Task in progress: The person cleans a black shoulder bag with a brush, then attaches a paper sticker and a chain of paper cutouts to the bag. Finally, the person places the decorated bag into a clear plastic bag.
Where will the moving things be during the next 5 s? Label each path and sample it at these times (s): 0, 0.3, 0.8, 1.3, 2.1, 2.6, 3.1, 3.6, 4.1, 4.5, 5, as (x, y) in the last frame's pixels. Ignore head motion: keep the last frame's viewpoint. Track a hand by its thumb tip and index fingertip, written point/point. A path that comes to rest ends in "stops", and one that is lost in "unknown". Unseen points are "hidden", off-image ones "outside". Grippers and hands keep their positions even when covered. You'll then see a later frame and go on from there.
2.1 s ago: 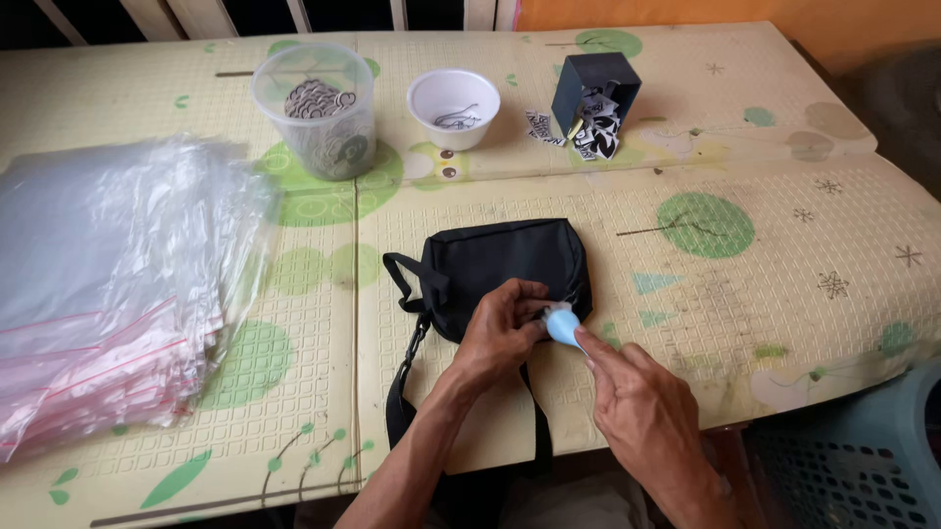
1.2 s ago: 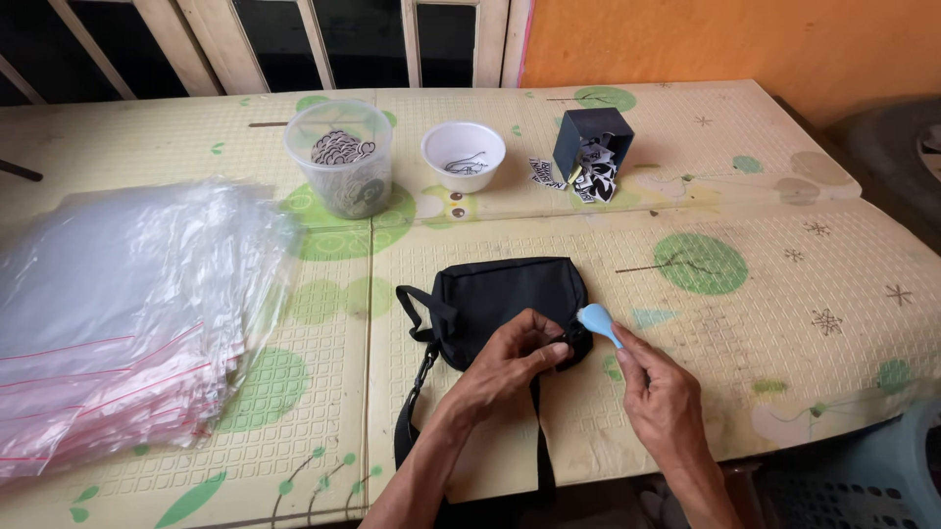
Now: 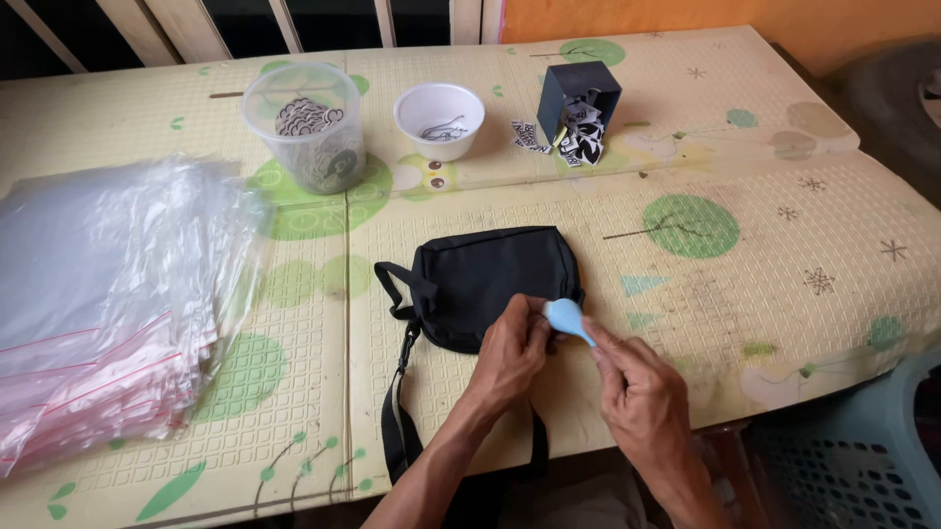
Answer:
light blue brush: (588, 338) (647, 325) (580, 335) (621, 312) (516, 269) (529, 237) (520, 237) (455, 288) (472, 254) (460, 275) (477, 258)
left hand: (544, 320)/(551, 316) (561, 339)/(552, 310) (535, 311)/(541, 326) (537, 317)/(544, 324) (451, 311)/(422, 275) (457, 318)/(417, 292) (439, 285)/(445, 283) (448, 325)/(451, 307) stops
right hand: (597, 352)/(587, 319) (648, 341)/(647, 307) (587, 350)/(578, 317) (625, 326)/(623, 294) (523, 280)/(503, 252) (533, 242)/(522, 222) (522, 242)/(513, 219) (459, 293)/(439, 280) (474, 256)/(459, 239) (459, 274)/(444, 264) (470, 258)/(457, 245)

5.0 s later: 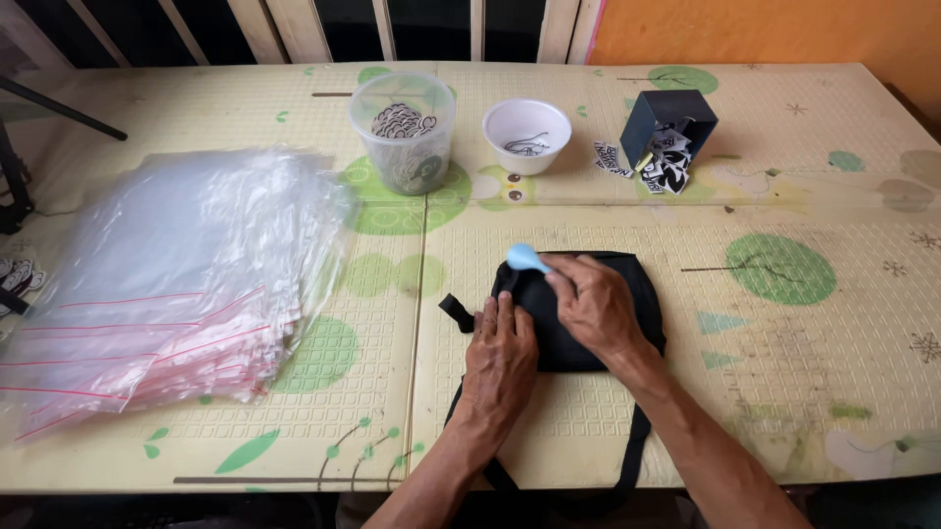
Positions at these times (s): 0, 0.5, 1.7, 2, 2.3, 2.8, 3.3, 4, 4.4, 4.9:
black shoulder bag: (565, 314) (576, 310) (571, 311) (569, 312) (570, 309) (567, 307) (567, 311) (562, 305) (720, 244) (543, 288)
light blue brush: (551, 272) (696, 255) (658, 452) (670, 376) (670, 382) (645, 393) (508, 375) (757, 420) (763, 419) (721, 361)
left hand: (512, 336)/(516, 311) (508, 330)/(511, 312) (616, 289)/(609, 262) (628, 287)/(602, 267) (593, 385)/(607, 309) (591, 336)/(593, 314) (588, 332)/(598, 312) (650, 327)/(662, 296) (691, 233)/(713, 206) (471, 300)/(466, 282)
right hand: (545, 270)/(533, 257) (694, 263)/(680, 254) (661, 460)/(631, 449) (673, 390)/(670, 356) (673, 397)/(671, 367) (647, 410)/(646, 374) (520, 406)/(507, 364) (752, 428)/(762, 399) (761, 433)/(764, 404) (718, 382)/(723, 345)

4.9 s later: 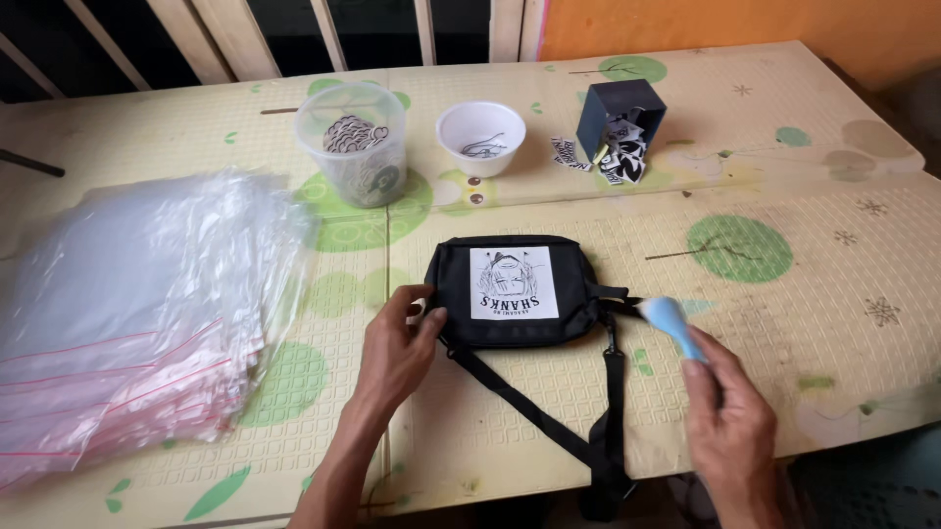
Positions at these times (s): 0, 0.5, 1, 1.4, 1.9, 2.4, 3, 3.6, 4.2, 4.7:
light blue brush: (691, 348) (478, 291) (507, 265) (612, 242) (590, 279) (549, 281) (522, 278) (509, 241) (542, 300) (666, 312)
left hand: (441, 310)/(435, 291) (468, 343)/(430, 299) stops
right hand: (690, 370)/(692, 332) (478, 291)/(459, 289) (507, 270)/(487, 251) (615, 250)/(595, 228) (591, 288)/(576, 280) (563, 300)/(539, 301) (529, 304)/(504, 299) (519, 250)/(499, 231) (547, 319)/(526, 284) (676, 337)/(665, 290)

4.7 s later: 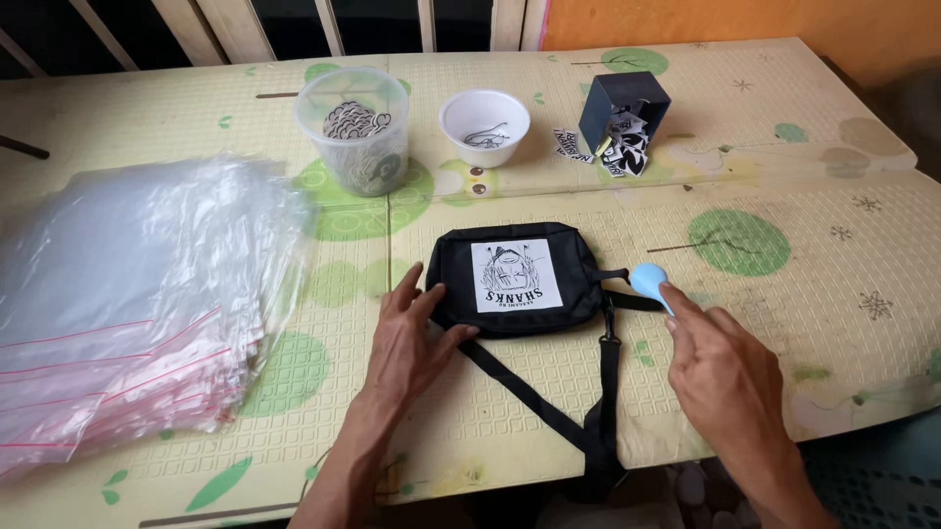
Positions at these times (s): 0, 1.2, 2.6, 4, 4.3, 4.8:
light blue brush: (669, 306) (696, 335) (664, 258) (611, 295) (617, 302) (663, 311)
left hand: (472, 333)/(443, 288) (510, 336)/(490, 270) (588, 273)/(589, 239) (540, 250)/(557, 264) (552, 252)/(561, 255) (605, 314)/(605, 261)
right hand: (679, 331)/(669, 284) (697, 355)/(693, 310) (674, 267)/(661, 242) (618, 304)/(592, 283) (644, 299)/(617, 282) (672, 319)/(646, 299)

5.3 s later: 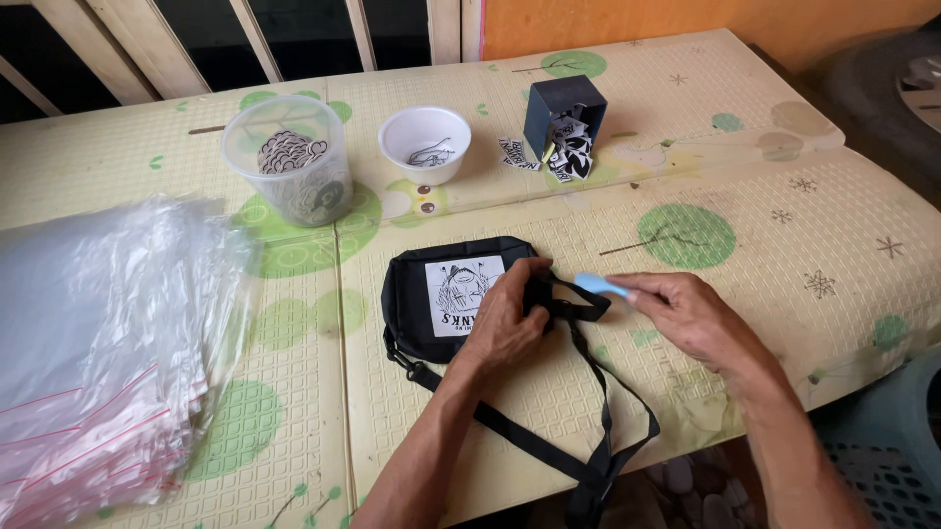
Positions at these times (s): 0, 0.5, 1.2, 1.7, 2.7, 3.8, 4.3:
light blue brush: (623, 291) (603, 309) (601, 308) (570, 244) (562, 260) (538, 256) (530, 237)
left hand: (537, 313)/(550, 264) (540, 312)/(558, 289) (562, 306)/(555, 308) (563, 300)/(534, 271) (519, 231)/(509, 239) (509, 245)/(505, 246) (458, 288)/(411, 255)
right hand: (634, 305)/(607, 286) (611, 315)/(584, 299) (614, 320)/(591, 313) (576, 246)/(559, 228) (566, 266)/(546, 244) (546, 263)/(521, 246) (538, 249)/(514, 230)

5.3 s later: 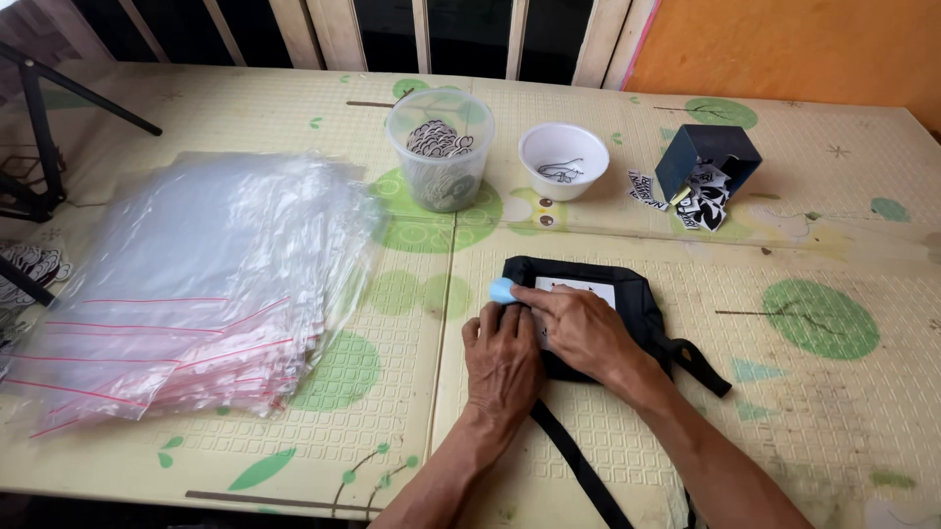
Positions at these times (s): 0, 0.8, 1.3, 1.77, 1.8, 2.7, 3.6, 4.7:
black shoulder bag: (582, 319) (576, 322) (579, 328) (598, 339) (596, 338) (585, 325) (574, 312) (579, 314)
light blue brush: (529, 300) (705, 293) (595, 377) (722, 443) (703, 444) (811, 389) (788, 409) (788, 409)
left hand: (520, 337)/(527, 318) (510, 330)/(517, 312) (496, 324)/(513, 308) (551, 377)/(532, 371) (550, 372)/(533, 369) (535, 327)/(501, 349) (535, 327)/(521, 341) (535, 321)/(520, 338)
right hand: (539, 307)/(513, 291) (712, 310)/(687, 282) (611, 398)/(581, 356) (718, 467)/(722, 418) (701, 466)/(704, 418) (812, 401)/(816, 397) (630, 356)/(634, 360) (511, 357)/(515, 360)

